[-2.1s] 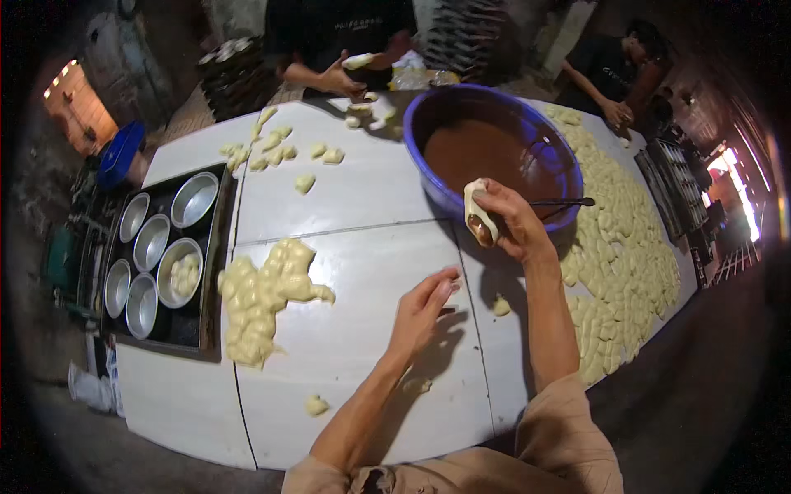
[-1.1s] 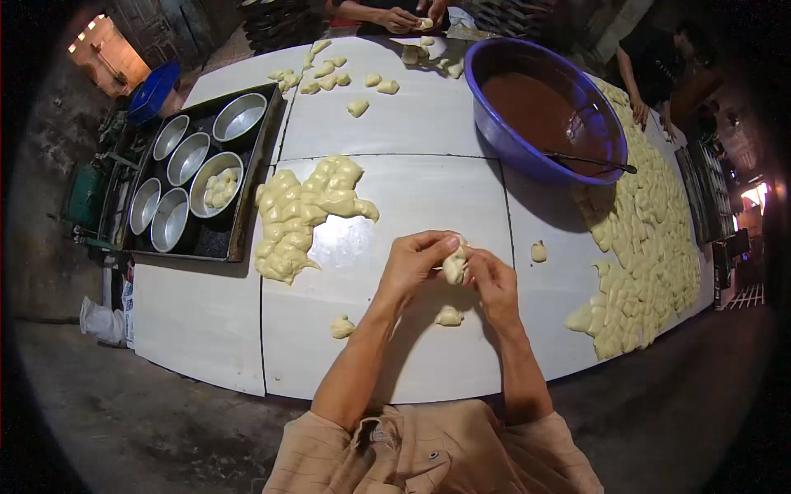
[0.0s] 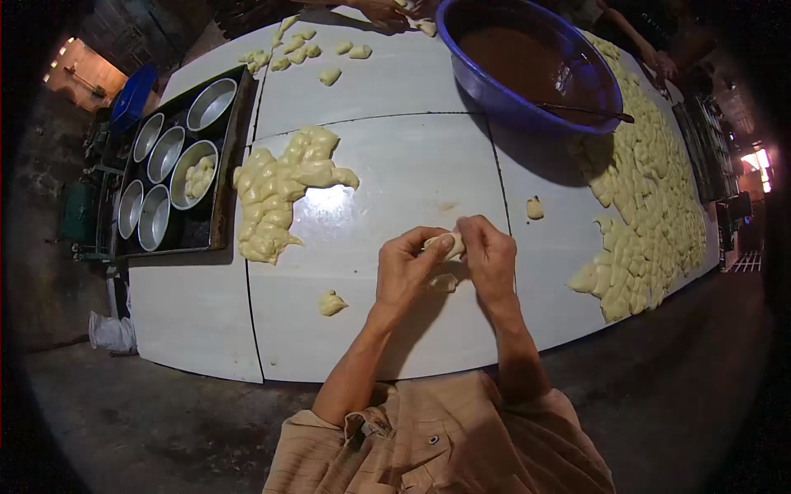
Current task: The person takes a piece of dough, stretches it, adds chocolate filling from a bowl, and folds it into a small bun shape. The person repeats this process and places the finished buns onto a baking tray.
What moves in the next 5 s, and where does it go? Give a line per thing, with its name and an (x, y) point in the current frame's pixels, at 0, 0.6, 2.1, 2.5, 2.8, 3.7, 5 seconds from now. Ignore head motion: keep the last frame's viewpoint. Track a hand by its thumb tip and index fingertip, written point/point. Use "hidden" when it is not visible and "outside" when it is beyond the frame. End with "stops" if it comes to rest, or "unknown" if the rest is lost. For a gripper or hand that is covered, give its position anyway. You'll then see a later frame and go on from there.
filled dough bun: (447, 246) (437, 271) hidden hidden hidden (445, 268) (445, 268)
filled dough bun: hidden hidden (319, 139) (340, 138) (345, 133) (394, 143) (550, 132)
left hand: (449, 237)/(450, 235) (437, 290)/(422, 259) (305, 149)/(307, 123) (326, 150)/(333, 135) (322, 149)/(322, 139) (351, 164)/(352, 142) (543, 184)/(522, 152)
right hand: (452, 228)/(461, 232) (451, 273)/(446, 262) (324, 142)/(335, 138) (333, 136)/(341, 132) (345, 133)/(346, 132) (382, 145)/(383, 141) (566, 119)/(561, 113)

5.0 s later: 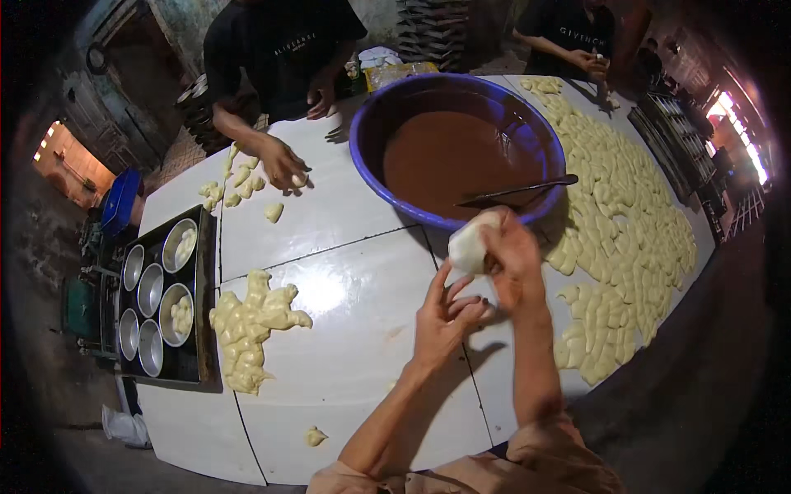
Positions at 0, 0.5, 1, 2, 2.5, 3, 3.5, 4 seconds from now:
filled dough bun: (470, 246) (453, 204) (431, 228) (379, 343) (388, 363) (381, 399) hidden hidden
left hand: (474, 299)/(454, 264) (411, 304)/(410, 292) (420, 267)/(436, 256) (380, 322)/(386, 313) (383, 355)/(395, 341) (352, 377)/(352, 367) (375, 390)/(372, 373) (497, 377)/(492, 346)
right hand: (483, 227)/(480, 218) (446, 202)/(447, 203) (428, 199)/(426, 202) (388, 356)/(381, 338) (393, 342)/(401, 338) (389, 384)/(382, 377) (402, 388)/(397, 371) (550, 394)/(546, 386)

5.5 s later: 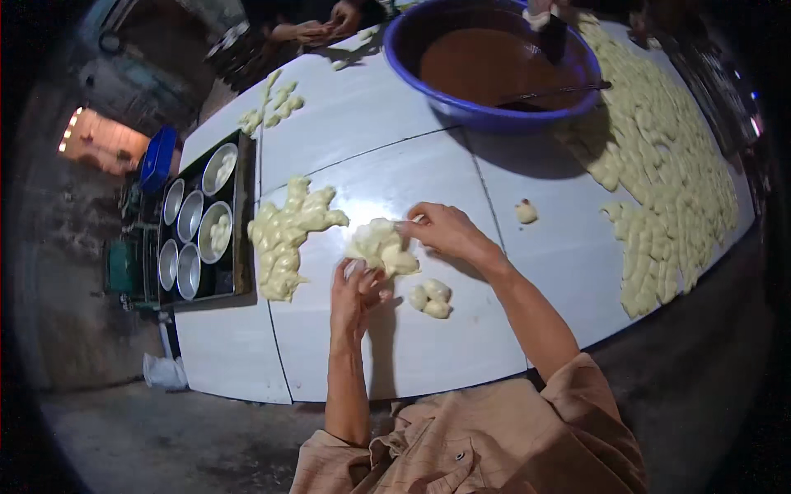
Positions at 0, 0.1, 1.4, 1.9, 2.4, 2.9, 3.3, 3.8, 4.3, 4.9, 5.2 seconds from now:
lump of pale dough: (381, 247) (385, 248) (402, 241) (400, 241) (398, 240) (382, 232) (378, 240) stops
filled dough bun: hidden hidden (456, 244) (457, 239) (439, 243) (526, 277) (426, 278) (393, 289) (386, 305) (374, 314) (413, 360)
left hand: (364, 260)/(355, 253) (359, 274)/(347, 267) (409, 247)/(414, 236) (408, 238)/(400, 202) (413, 251)/(411, 227) (410, 245)/(416, 232) (431, 300)/(424, 250) (388, 303)/(371, 274) (380, 317)/(380, 299) (373, 318)/(370, 306) (349, 331)/(349, 323)
right hand: (401, 228)/(415, 225) (411, 228)/(427, 216) (457, 235)/(464, 231) (465, 231)/(463, 226) (430, 250)/(440, 222) (519, 279)/(513, 278) (423, 284)/(419, 261) (393, 291)/(396, 273) (383, 303)/(386, 297) (370, 318)/(369, 302) (407, 369)/(404, 360)

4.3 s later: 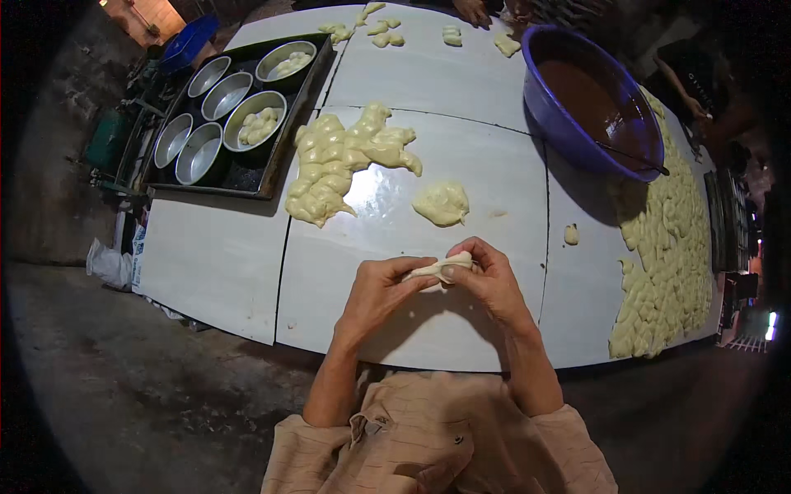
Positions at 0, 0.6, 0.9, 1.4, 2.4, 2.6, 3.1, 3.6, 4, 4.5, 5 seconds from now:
filled dough bun: (442, 268) (425, 274) (454, 332) (498, 273) (593, 140) (581, 148) (595, 128) (528, 206) (504, 207) (514, 226) (502, 240)
left hand: (432, 279)/(430, 261) (426, 277)/(419, 264) (387, 284)/(385, 275) (406, 330)/(355, 256) (521, 214)/(510, 191) (518, 219)/(511, 205) (544, 186)/(540, 180) (498, 203)/(501, 202) (503, 206)/(496, 196) (508, 228)/(508, 215) (494, 232)/(492, 233)
right hand: (448, 265)/(446, 260) (425, 277)/(425, 259) (446, 341)/(444, 331) (498, 275)/(495, 259) (594, 132)/(589, 132) (578, 149)/(574, 147) (589, 113)/(584, 113) (539, 206)/(535, 190) (507, 213)/(504, 205) (514, 233)/(520, 218) (495, 242)/(503, 232)

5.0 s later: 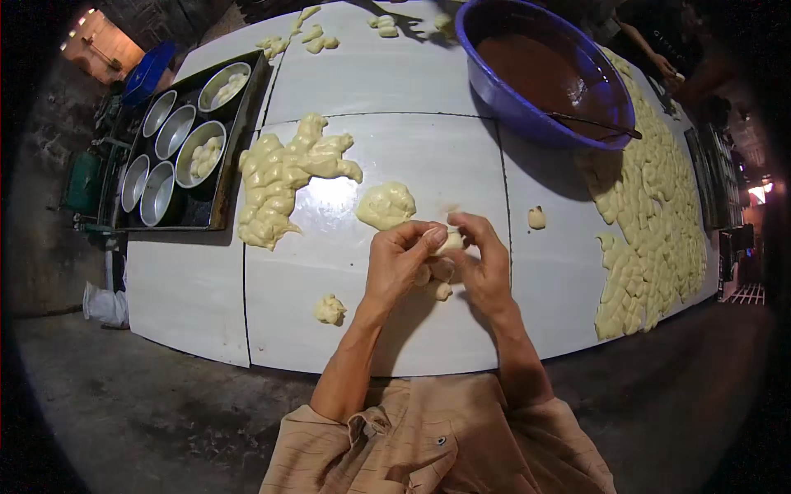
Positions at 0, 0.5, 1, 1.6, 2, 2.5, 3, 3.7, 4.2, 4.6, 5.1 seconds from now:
lump of pale dough: (386, 205) (386, 205) (398, 208) (402, 205) (405, 204) (389, 203) (382, 210) stops
filled dough bun: (447, 241) (435, 256) stops
filled dough bun: hidden hidden hidden (429, 197) (426, 193) (435, 194) (463, 190) (541, 160) (528, 109) (540, 117) (483, 182)
left hand: (440, 232)/(443, 232) (429, 278)/(412, 252) (398, 209)/(377, 155) (418, 214)/(412, 179) (415, 216)/(411, 179) (415, 206)/(420, 198) (466, 210)/(450, 177) (551, 191)/(509, 133) (480, 189)/(475, 176) (514, 151)/(516, 147) (467, 180)/(463, 176)
right hand: (443, 242)/(451, 231) (444, 252)/(442, 241) (407, 198)/(409, 181) (424, 208)/(427, 195) (415, 201)/(420, 197) (428, 204)/(427, 200) (472, 189)/(464, 176) (552, 146)/(545, 142) (525, 111)/(525, 113) (540, 94)/(533, 98) (479, 202)/(488, 166)

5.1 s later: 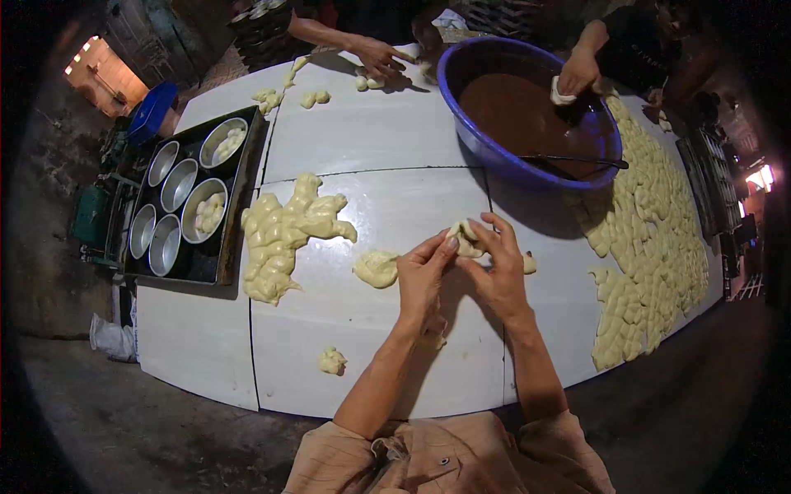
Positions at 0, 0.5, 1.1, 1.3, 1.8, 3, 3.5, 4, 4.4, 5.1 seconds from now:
lump of pale dough: (377, 268) (377, 268) (377, 268) (377, 268) (377, 268) (386, 272) (399, 267) (407, 260) (394, 269) (389, 267)
filled dough bun: (466, 238) (454, 258) (461, 277) (445, 284) (453, 314) stops
small dough piece: hidden hidden hidden hidden hidden hidden hidden hidden (423, 257) (456, 259)
left hand: (452, 236)/(449, 229) (457, 230)/(458, 232) (469, 276)/(469, 263) (447, 275)/(449, 272) (430, 300)/(425, 286) (374, 276)/(362, 239) (391, 284)/(381, 229) (413, 276)/(395, 229) (415, 271)/(413, 251) (448, 267)/(436, 238)
right hand: (465, 256)/(471, 221) (456, 273)/(453, 252) (466, 254)/(476, 262) (462, 279)/(465, 272) (459, 309)/(461, 295) (405, 253)/(404, 238) (413, 262)/(406, 256) (415, 255)/(412, 247) (419, 261)/(420, 255) (467, 256)/(457, 239)

